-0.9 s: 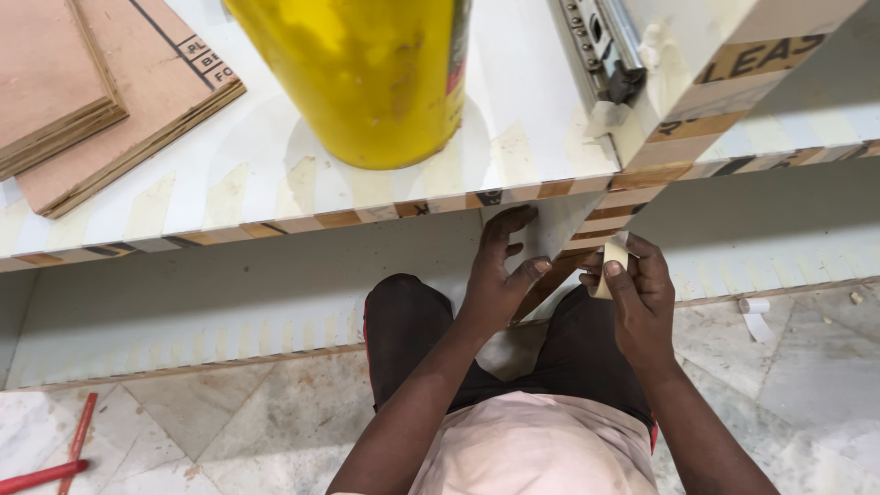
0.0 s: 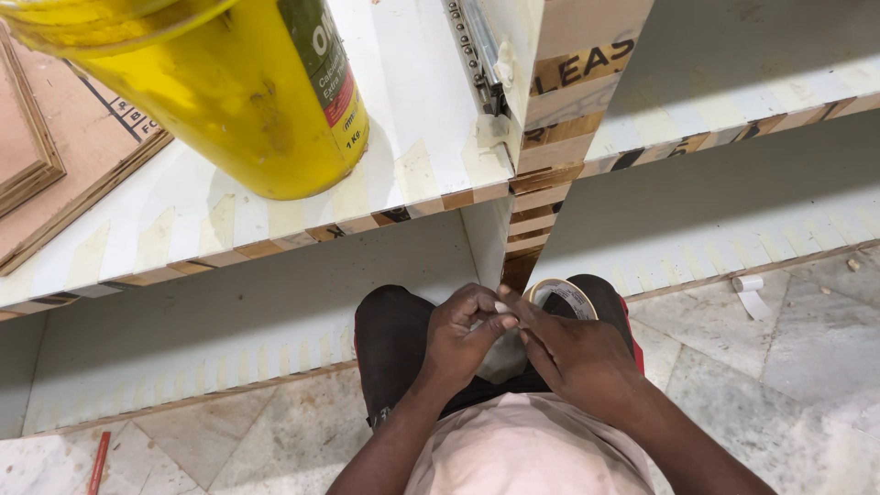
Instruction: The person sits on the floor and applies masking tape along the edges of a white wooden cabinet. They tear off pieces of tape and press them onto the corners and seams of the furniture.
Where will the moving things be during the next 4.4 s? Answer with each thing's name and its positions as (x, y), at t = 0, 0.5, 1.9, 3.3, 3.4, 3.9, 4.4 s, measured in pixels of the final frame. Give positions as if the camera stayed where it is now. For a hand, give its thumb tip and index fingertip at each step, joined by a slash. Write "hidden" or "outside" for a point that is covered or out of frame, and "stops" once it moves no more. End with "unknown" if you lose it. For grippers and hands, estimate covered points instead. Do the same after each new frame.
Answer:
roll of masking tape: (561, 308) (599, 273) (586, 294) (613, 238) (606, 227) hidden hidden
left hand: (510, 318)/(503, 311) (475, 265)/(471, 260) (488, 245)/(485, 240) (504, 277)/(476, 247) (504, 275)/(471, 241) (510, 283)/(471, 238) (520, 260)/(452, 239)
right hand: (523, 341)/(513, 282) (554, 296)/(553, 266) (530, 321)/(532, 295) (577, 277)/(568, 265) (576, 268)/(563, 255) (556, 242)/(545, 236) (535, 201)/(520, 188)

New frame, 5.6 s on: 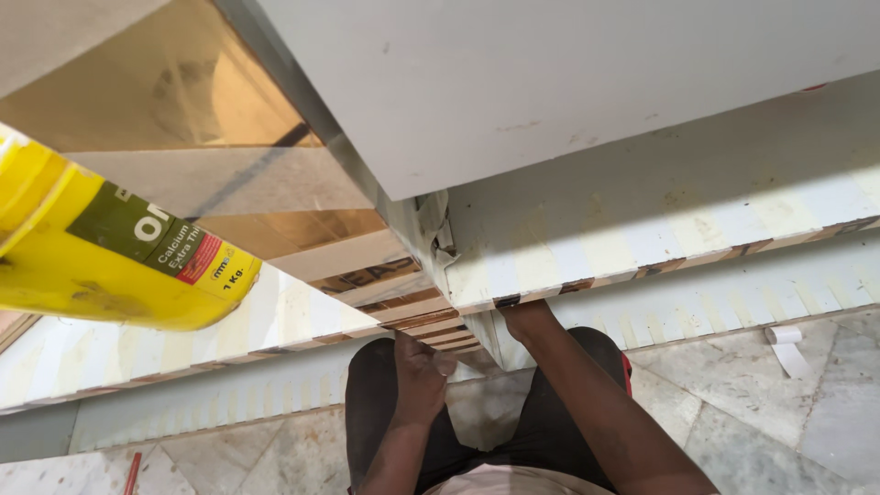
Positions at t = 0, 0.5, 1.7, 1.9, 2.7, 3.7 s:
left hand: (447, 346)/(431, 311) (453, 342)/(460, 317) (467, 272)/(471, 249) (481, 249)/(481, 228) (439, 252)/(432, 239) outside
right hand: (493, 283)/(492, 273) (485, 325)/(482, 293) (500, 267)/(505, 256) (507, 261)/(512, 252) (490, 261)/(490, 262) outside

